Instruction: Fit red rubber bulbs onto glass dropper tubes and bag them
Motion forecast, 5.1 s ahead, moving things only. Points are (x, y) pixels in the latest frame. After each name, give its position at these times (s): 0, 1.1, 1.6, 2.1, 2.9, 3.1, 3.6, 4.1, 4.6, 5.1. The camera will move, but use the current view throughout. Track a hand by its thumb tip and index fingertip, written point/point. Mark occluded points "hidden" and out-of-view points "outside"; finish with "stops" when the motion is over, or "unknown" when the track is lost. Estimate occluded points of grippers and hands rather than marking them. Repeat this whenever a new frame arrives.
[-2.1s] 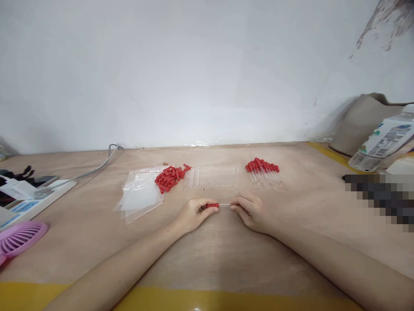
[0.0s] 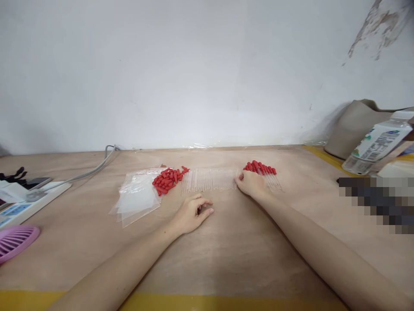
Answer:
red rubber bulb: hidden hidden (197, 173) (210, 204) (213, 210) (214, 212) (213, 208) (212, 210) (212, 208) (243, 168)
clear glass dropper tube: hidden (239, 202) (240, 199) (226, 202) (226, 208) (227, 208) (228, 207) (226, 209) (224, 207) (248, 176)
left hand: (212, 210)/(214, 206) (189, 166)/(179, 166) (198, 174)/(195, 177) (210, 203)/(213, 205) (216, 212)/(219, 215) (217, 213)/(219, 216) (216, 211)/(219, 210) (217, 213)/(219, 213) (216, 211)/(218, 207) (214, 208)/(215, 205)
right hand: (237, 178)/(241, 182) (242, 202)/(246, 202) (244, 199)/(246, 202) (232, 205)/(227, 205) (231, 208)/(224, 211) (232, 209)/(223, 209) (236, 207)/(232, 209) (231, 210)/(227, 211) (228, 210)/(227, 213) (246, 175)/(250, 184)

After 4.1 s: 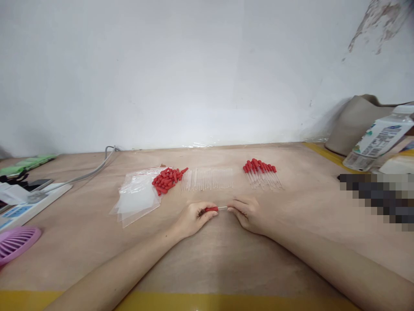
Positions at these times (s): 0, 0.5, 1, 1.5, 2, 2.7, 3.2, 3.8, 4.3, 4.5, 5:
red rubber bulb: (212, 209) (211, 207) (241, 166) stops
clear glass dropper tube: (226, 207) (224, 206) (247, 175) (248, 176) (248, 177) hidden hidden hidden hidden hidden hidden
red rubber bulb: hidden hidden hidden hidden hidden hidden hidden (175, 170) (207, 200) (208, 201) (209, 202)
clear glass dropper tube: hidden hidden hidden hidden hidden hidden (243, 187) (243, 190) (235, 193) (227, 200) (225, 202)
left hand: (217, 212)/(218, 212) (215, 210)/(217, 206) (213, 207)/(214, 204) (213, 207)/(214, 206) (213, 208)/(214, 206) (212, 208)/(214, 206) (191, 183)/(191, 184) (181, 171)/(180, 171) (212, 203)/(212, 202) (212, 203)/(213, 203) (214, 205)/(215, 204)
right hand: (231, 209)/(227, 210) (227, 209)/(227, 212) (245, 173)/(250, 182) (247, 170)/(252, 176) (255, 174)/(258, 180) (236, 177)/(238, 181) (251, 192)/(253, 197) (248, 193)/(253, 197) (241, 194)/(240, 196) (235, 201)/(230, 203) (231, 204)/(226, 206)

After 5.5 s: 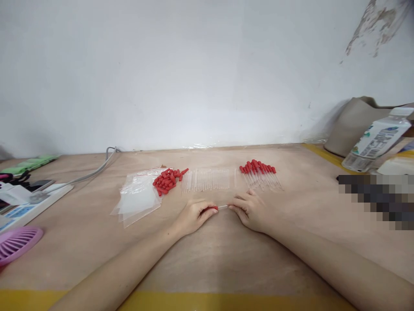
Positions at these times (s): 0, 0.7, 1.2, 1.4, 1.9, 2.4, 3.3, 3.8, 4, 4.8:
red rubber bulb: (212, 208) (212, 212) (213, 213) (213, 211) (238, 162) (243, 168) hidden hidden hidden hidden
clear glass dropper tube: (226, 206) (225, 210) (224, 211) (224, 211) (248, 170) hidden hidden hidden hidden hidden
stack of clear plastic bags: (139, 196) (139, 196) (139, 196) (139, 196) (139, 196) (139, 196) (139, 196) (139, 196) (145, 197) (149, 197)
pile of red rubber bulbs: (168, 181) (168, 181) (168, 181) (168, 181) (168, 181) (168, 181) (168, 181) (174, 179) (179, 180) (178, 182)
left hand: (217, 210)/(219, 211) (218, 215)/(218, 214) (219, 216)/(221, 214) (219, 215)/(220, 212) (213, 209)/(215, 200) (213, 208)/(215, 204) (182, 178)/(179, 173) (176, 172)/(174, 173) (180, 173)/(177, 173) (192, 169)/(187, 170)
right hand: (232, 205)/(228, 208) (228, 210)/(229, 216) (226, 210)/(229, 220) (225, 209)/(228, 219) (250, 171)/(246, 177) (250, 175)/(250, 177) (245, 190)/(247, 191) (243, 192)/(247, 194) (245, 191)/(247, 193) (244, 189)/(249, 193)

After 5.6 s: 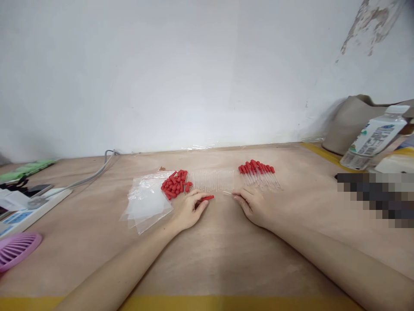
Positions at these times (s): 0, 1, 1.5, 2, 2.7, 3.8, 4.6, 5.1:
red rubber bulb: (208, 198) (212, 208) (210, 206) (210, 209) (210, 208) (237, 169) stops
clear glass dropper tube: (232, 194) (226, 207) (226, 205) (225, 208) (224, 208) hidden (241, 179) (241, 179)
left hand: (207, 201)/(212, 196) (216, 209)/(220, 211) (215, 209)/(218, 206) (217, 213)/(219, 212) (214, 209)/(217, 201) (212, 208)/(214, 206) (198, 192)/(196, 194) (190, 184)/(185, 187)
right hand: (238, 196)/(232, 195) (229, 206)/(225, 209) (233, 205)/(230, 206) (230, 208)/(227, 211) (228, 209)/(229, 213) (238, 173)/(243, 179) (242, 191)/(244, 192) (246, 196)/(249, 199)

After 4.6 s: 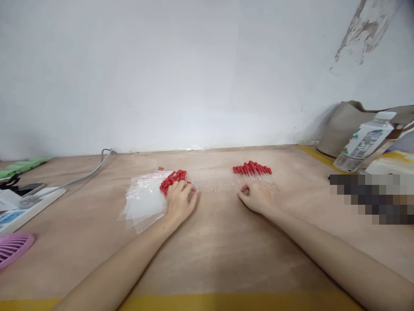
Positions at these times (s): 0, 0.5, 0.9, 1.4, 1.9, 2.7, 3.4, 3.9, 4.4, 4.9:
red rubber bulb: hidden (181, 186) (215, 208) (213, 206) (216, 213) (212, 210) (213, 214) (233, 178) (235, 169) hidden
clear glass dropper tube: (237, 188) (238, 193) (240, 192) (228, 205) (228, 211) (227, 209) (226, 213) (242, 190) hidden hidden
left hand: (198, 192)/(196, 194) (189, 184)/(184, 187) (217, 210)/(215, 210) (217, 208)/(220, 209) (220, 215)/(223, 217) (218, 213)/(219, 212) (218, 216)/(221, 215) (214, 209)/(218, 202) stops
right hand: (241, 191)/(243, 192) (244, 196)/(247, 199) (244, 194)/(243, 197) (234, 207)/(230, 209) (234, 211)/(228, 213) (233, 211)/(229, 212) (230, 213)/(231, 219) (243, 192)/(244, 197) (241, 174)/(243, 180) (231, 176)/(234, 180)

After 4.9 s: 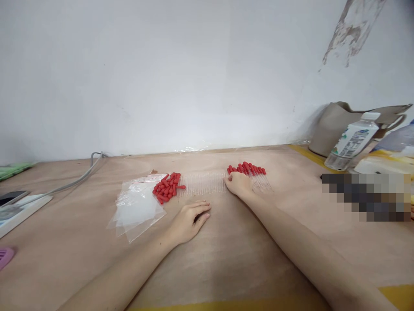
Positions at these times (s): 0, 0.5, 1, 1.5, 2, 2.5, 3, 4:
red rubber bulb: (181, 187) (181, 187) (182, 187) (199, 205) (203, 206) (202, 208) (205, 214) (204, 212)
clear glass dropper tube: hidden (230, 193) (231, 197) (229, 194) (219, 206) (217, 209) (217, 212) (220, 208)
left hand: (209, 215)/(215, 208) (201, 202)/(203, 194) (185, 186)/(184, 186) (204, 208)/(205, 209) (206, 209)/(208, 204) (206, 210)/(210, 210) (208, 214)/(212, 216) (210, 214)/(212, 210)
right hand: (226, 178)/(229, 182) (233, 197)/(237, 198) (235, 197)/(238, 201) (233, 196)/(231, 197) (225, 210)/(221, 209) (222, 215)/(219, 215) (223, 213)/(221, 216) (224, 210)/(223, 211)

